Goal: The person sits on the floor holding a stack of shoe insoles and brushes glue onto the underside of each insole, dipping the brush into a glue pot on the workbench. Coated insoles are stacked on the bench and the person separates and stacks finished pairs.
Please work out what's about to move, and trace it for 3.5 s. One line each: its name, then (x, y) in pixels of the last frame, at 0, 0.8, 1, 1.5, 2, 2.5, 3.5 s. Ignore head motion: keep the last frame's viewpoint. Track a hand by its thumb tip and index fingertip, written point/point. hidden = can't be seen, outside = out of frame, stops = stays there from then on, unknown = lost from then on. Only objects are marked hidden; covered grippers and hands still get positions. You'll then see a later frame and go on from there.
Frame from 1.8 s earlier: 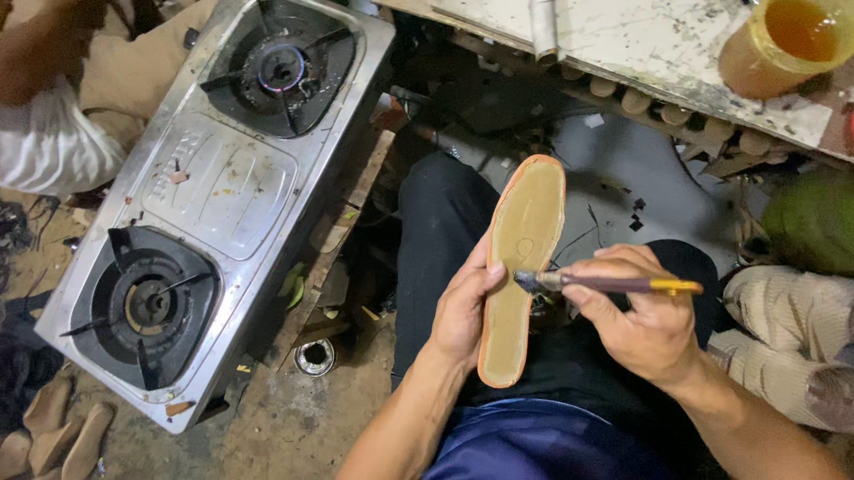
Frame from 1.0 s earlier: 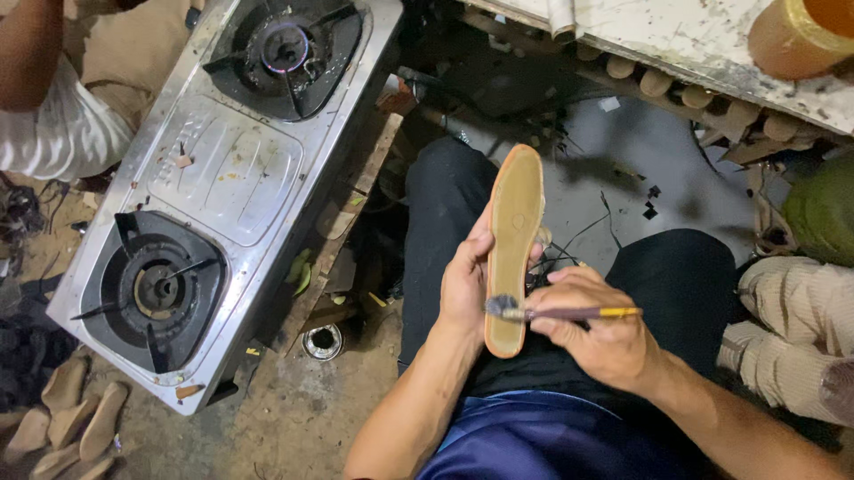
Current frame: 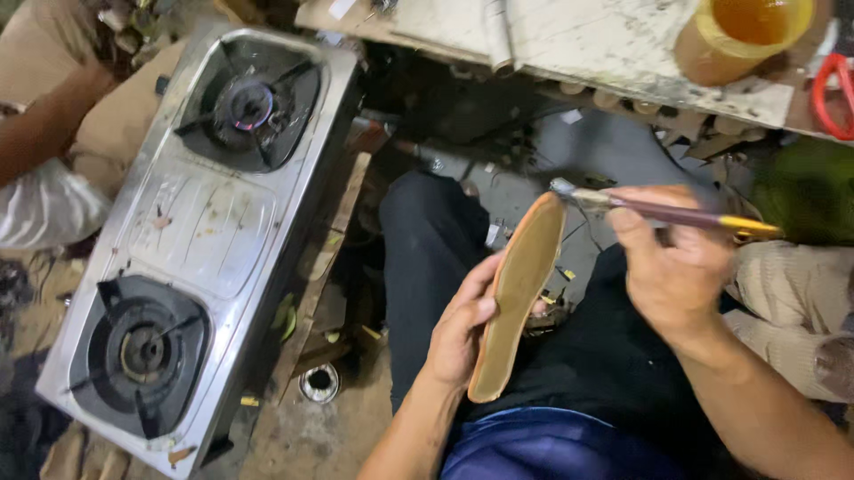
glue brush with maroon handle: (660, 212) (648, 244) (599, 281) (564, 253) (554, 144) (526, 136) (489, 126)
tan insole with orange rim: (518, 296) (497, 267) (472, 233) (477, 187) (496, 111) hidden hidden
left hand: (488, 302)/(510, 252) (469, 273)/(488, 221) (443, 242)/(442, 195) (447, 215)/(427, 168) (445, 216)/(437, 228) (457, 245)/(468, 252) (431, 193)/(436, 193)
right hand: (612, 213)/(616, 205) (615, 255)/(614, 239) (578, 286)/(576, 258) (555, 283)/(557, 234) (547, 156)/(546, 123) (458, 66)/(461, 42) (489, 125)/(485, 106)

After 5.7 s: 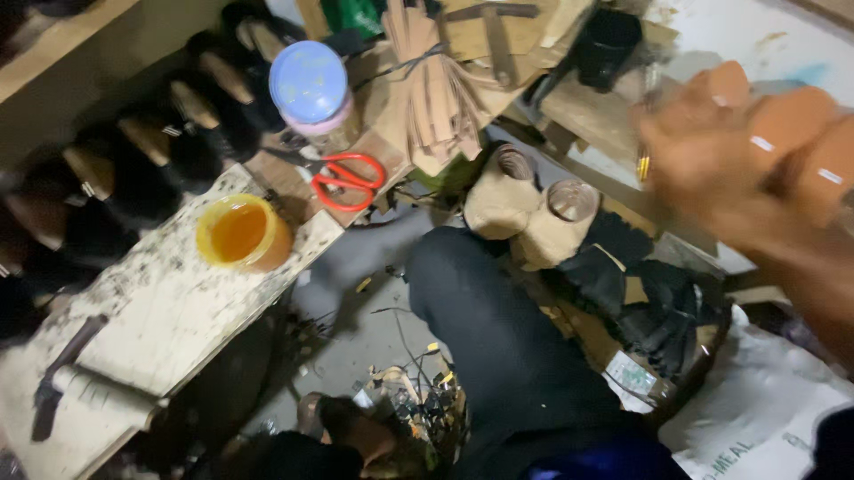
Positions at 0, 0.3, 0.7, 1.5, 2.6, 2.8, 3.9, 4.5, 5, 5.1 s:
glue brush with maroon handle: (646, 140) (634, 117) (399, 399) (334, 389) (366, 300) (359, 283) (207, 143) (283, 178) (331, 312) (332, 326)
stack of orange-edged insoles: (718, 96) (534, 180) (317, 384) (247, 379) (256, 317) (369, 353) (345, 446) (348, 452) (363, 438) (363, 439)
tan insole with orange rim: hidden hidden hidden hidden hidden hidden (361, 439) (362, 441) (380, 428) (379, 426)
right hand: (654, 159)/(640, 117) (598, 200)/(599, 116) (400, 420)/(376, 414) (366, 445)/(312, 398) (367, 361)/(346, 286) (358, 339)/(341, 267) (207, 168)/(227, 158) (286, 186)/(291, 188) (321, 352)/(319, 334) (322, 360)/(318, 345)

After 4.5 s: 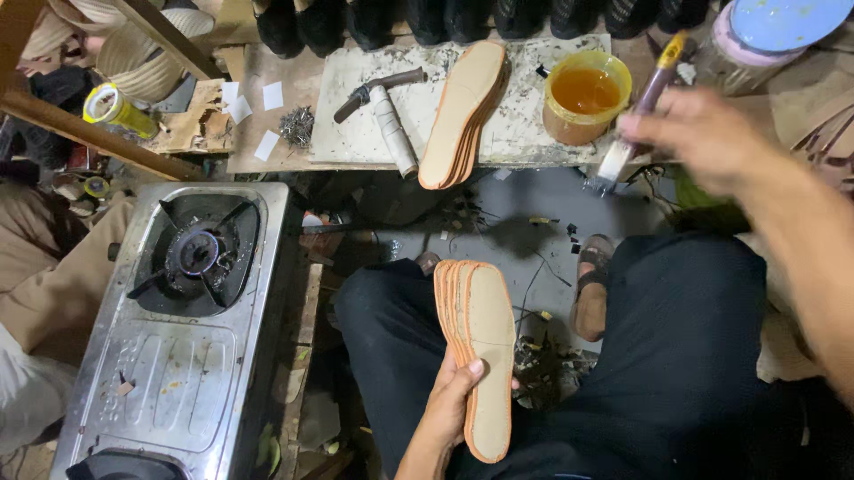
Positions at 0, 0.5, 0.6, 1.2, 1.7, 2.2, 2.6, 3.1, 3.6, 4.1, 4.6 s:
glue brush with maroon handle: (640, 113) (589, 262) (583, 274) (534, 399) (610, 253) (621, 48) (679, 64) (571, 240) (559, 365) (566, 312) (522, 332)
stack of orange-edged insoles: (474, 357) (499, 364) (500, 365) (461, 326) (434, 329) (462, 353) (474, 352) (494, 356) (477, 329) (458, 339) (482, 296)
tan insole with orange rim: (490, 363) (519, 372) (519, 370) (480, 326) (450, 330) (480, 358) (490, 357) (509, 361) (494, 333) (471, 288) (546, 271)
left hand: (479, 360)/(484, 324) (509, 379)/(510, 332) (511, 378)/(512, 332) (470, 335)/(471, 297) (435, 334)/(441, 297) (468, 359)/(470, 315) (475, 359)/(482, 314) (492, 368)/(508, 320) (481, 333)/(485, 297) (461, 343)/(463, 297) (488, 309)/(503, 276)
right hand: (638, 123)/(634, 127) (551, 282)/(560, 267) (549, 289)/(553, 275) (517, 420)/(513, 395) (581, 280)/(585, 274) (618, 64)/(633, 58) (653, 92)/(666, 90) (557, 261)/(557, 248) (541, 379)/(542, 363) (560, 357)/(561, 341) (535, 351)/(536, 335)

